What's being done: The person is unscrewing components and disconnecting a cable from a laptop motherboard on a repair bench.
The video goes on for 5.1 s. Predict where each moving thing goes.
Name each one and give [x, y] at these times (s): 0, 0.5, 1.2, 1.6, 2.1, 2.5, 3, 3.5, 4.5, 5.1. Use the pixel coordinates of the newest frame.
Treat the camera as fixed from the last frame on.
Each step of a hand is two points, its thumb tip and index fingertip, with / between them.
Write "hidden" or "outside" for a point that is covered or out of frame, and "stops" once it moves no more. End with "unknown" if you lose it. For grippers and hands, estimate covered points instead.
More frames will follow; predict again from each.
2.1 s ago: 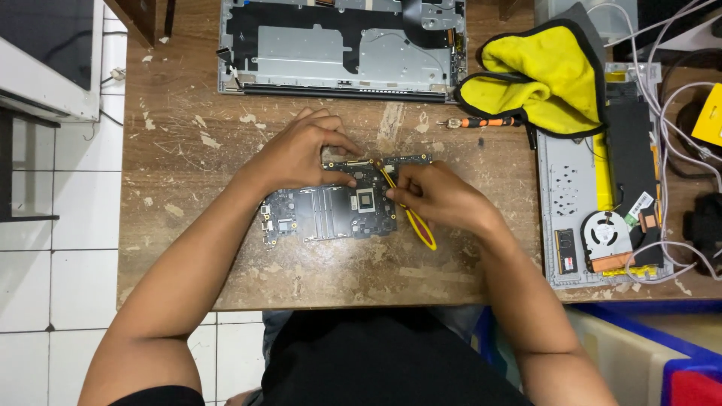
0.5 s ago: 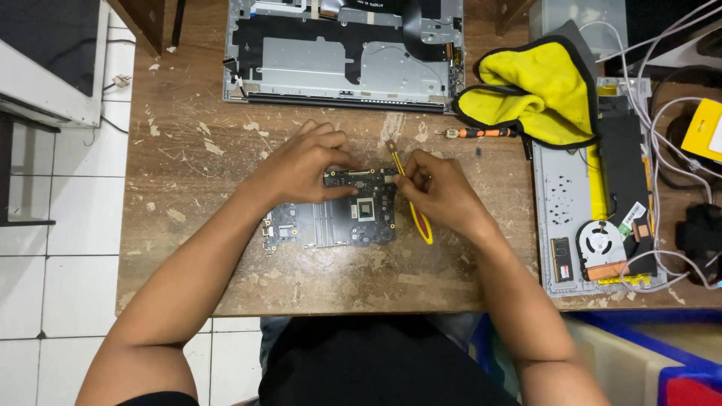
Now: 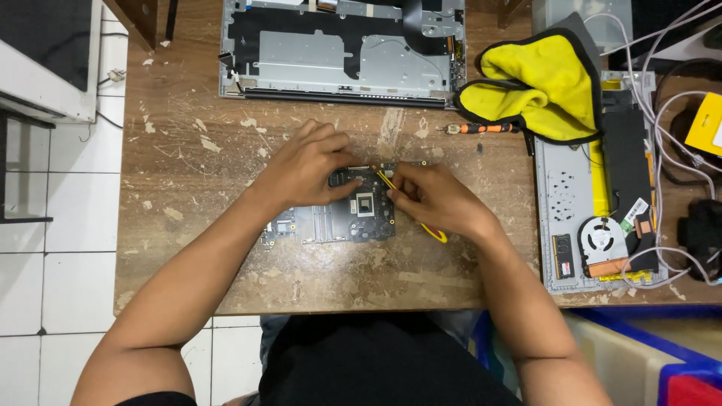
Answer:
yellow and red toothbrush: [407, 204] [409, 183] [401, 170] [404, 166] [418, 175] [419, 179] [412, 173] [417, 173] [376, 213] [386, 215]
left hand: [359, 186]/[355, 167] [355, 177]/[353, 158] [346, 182]/[353, 158] [345, 184]/[353, 160] [344, 176]/[351, 160] [345, 175]/[353, 160] [345, 170]/[352, 159] [347, 171]/[352, 160] [347, 172]/[352, 158] [345, 161]/[350, 158]
right hand: [395, 195]/[397, 192] [398, 181]/[394, 180] [382, 168]/[393, 170] [382, 166]/[392, 169] [401, 180]/[411, 178] [402, 184]/[412, 181] [395, 178]/[401, 175] [400, 174]/[412, 174] [369, 198]/[372, 186] [373, 199]/[377, 188]

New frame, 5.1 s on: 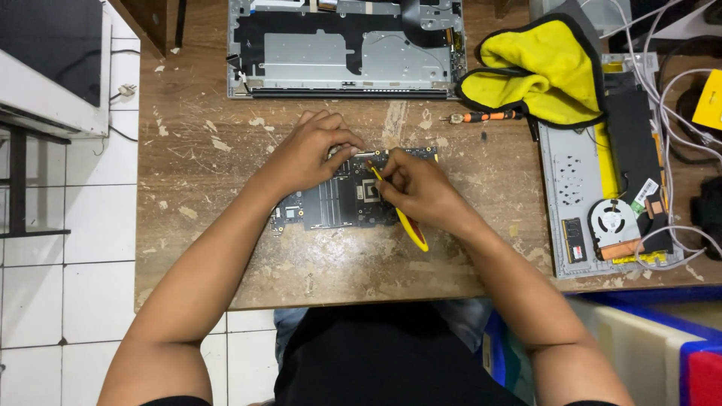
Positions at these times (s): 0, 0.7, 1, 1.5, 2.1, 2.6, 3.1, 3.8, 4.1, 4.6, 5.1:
yellow and red toothbrush: [396, 205] [378, 210] [380, 211] [398, 203] [403, 167] [403, 166] [408, 166] [410, 163] [416, 158] [405, 157] [415, 151]
right hand: [383, 190]/[387, 179] [363, 194]/[371, 189] [365, 195]/[373, 190] [380, 194]/[381, 184] [388, 170]/[389, 169] [387, 169]/[389, 167] [393, 171]/[391, 167] [394, 168]/[391, 165] [397, 163]/[397, 160] [384, 157]/[385, 153] [393, 155]/[393, 151]

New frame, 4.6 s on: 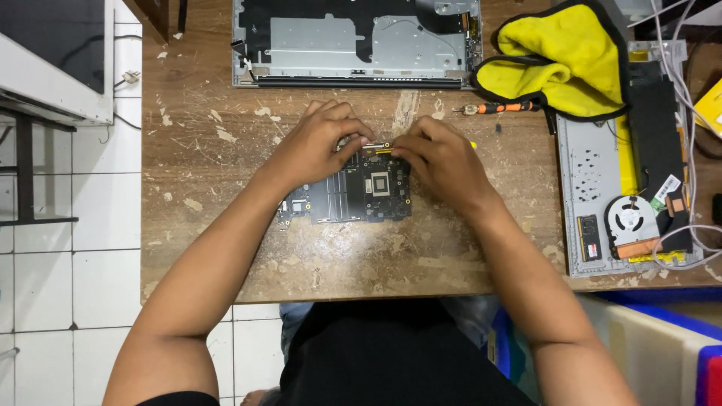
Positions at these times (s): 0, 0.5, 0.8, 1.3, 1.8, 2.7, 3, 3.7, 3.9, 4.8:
yellow and red toothbrush: [415, 149] [426, 144] [417, 148] [420, 154] [407, 197] [397, 207] [399, 207] [398, 210] [401, 200] [420, 150]
left hand: [364, 144]/[367, 142] [367, 143]/[367, 142] [368, 142]/[366, 140] [367, 145]/[366, 141] [368, 150]/[369, 142] [372, 163]/[372, 141] [371, 162]/[372, 141] [372, 159]/[370, 139] [371, 157]/[370, 140] [364, 143]/[367, 140]
right hand: [394, 150]/[394, 145] [403, 147]/[403, 143] [394, 151]/[392, 147] [401, 154]/[399, 152] [392, 179]/[401, 183] [388, 182]/[394, 186] [389, 182]/[395, 188] [388, 187]/[394, 191] [389, 175]/[398, 179] [401, 153]/[400, 149]

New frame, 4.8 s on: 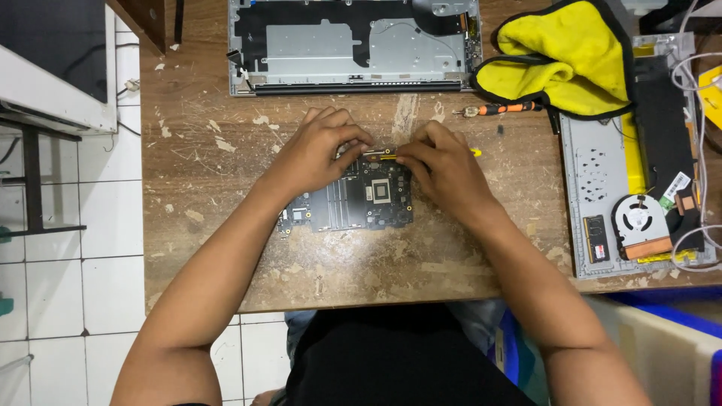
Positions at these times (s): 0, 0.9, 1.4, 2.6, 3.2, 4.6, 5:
yellow and red toothbrush: [420, 156] [421, 148] [420, 150] [429, 146] [418, 146] [429, 138] [432, 136]
left hand: [363, 150]/[366, 147] [363, 150]/[366, 148] [364, 149]/[368, 147] [365, 149]/[368, 146] [367, 142]/[366, 146] [372, 152]/[371, 143] [371, 167]/[370, 145]
right hand: [401, 159]/[399, 155] [398, 156]/[395, 153] [395, 157]/[393, 153] [407, 154]/[406, 150] [391, 150]/[390, 148] [407, 143]/[405, 141] [410, 142]/[408, 139]

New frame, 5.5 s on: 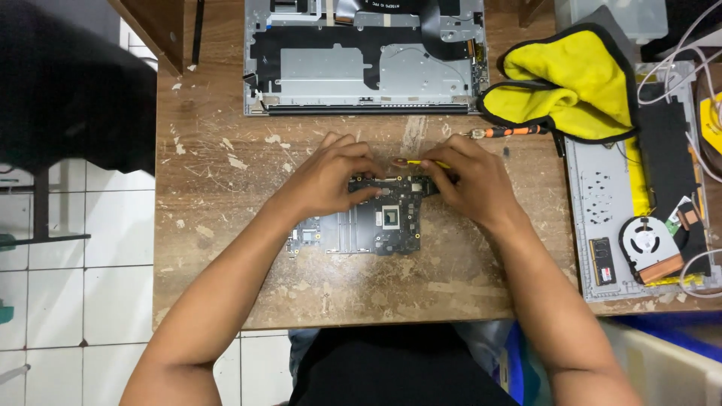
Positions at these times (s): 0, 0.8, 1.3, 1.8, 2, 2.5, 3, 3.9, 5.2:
yellow and red toothbrush: [442, 165] [448, 179] [452, 178] [452, 177] [452, 177] [449, 176] [427, 182] [423, 183] [443, 178]
left hand: [378, 195]/[378, 180] [389, 206]/[384, 189] stops
right hand: [424, 162]/[424, 160] [424, 181]/[433, 180] [426, 179]/[435, 177] [427, 178]/[435, 175] [429, 179]/[437, 176] [426, 180]/[434, 176] [409, 183]/[419, 186] [400, 185]/[412, 187] [421, 182]/[431, 179]

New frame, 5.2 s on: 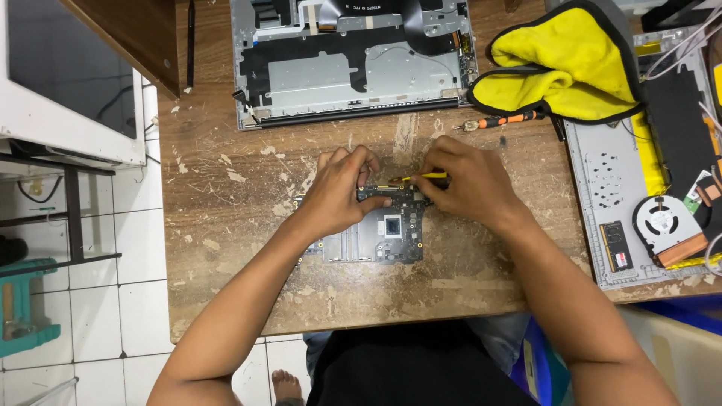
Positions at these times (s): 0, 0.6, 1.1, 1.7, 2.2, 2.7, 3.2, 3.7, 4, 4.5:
yellow and red toothbrush: [438, 175] [437, 172] [431, 185] [437, 178] [438, 177] [440, 180] [426, 193] [429, 185] stops
left hand: [384, 207]/[373, 173] [384, 207]/[376, 173] [386, 211]/[382, 190] stops
right hand: [416, 180]/[426, 177] [415, 176]/[424, 175] [417, 194]/[421, 188] [419, 189]/[419, 186] [419, 190]/[419, 185] [423, 188]/[421, 184] [409, 197]/[410, 194] [404, 192]/[409, 192] stops

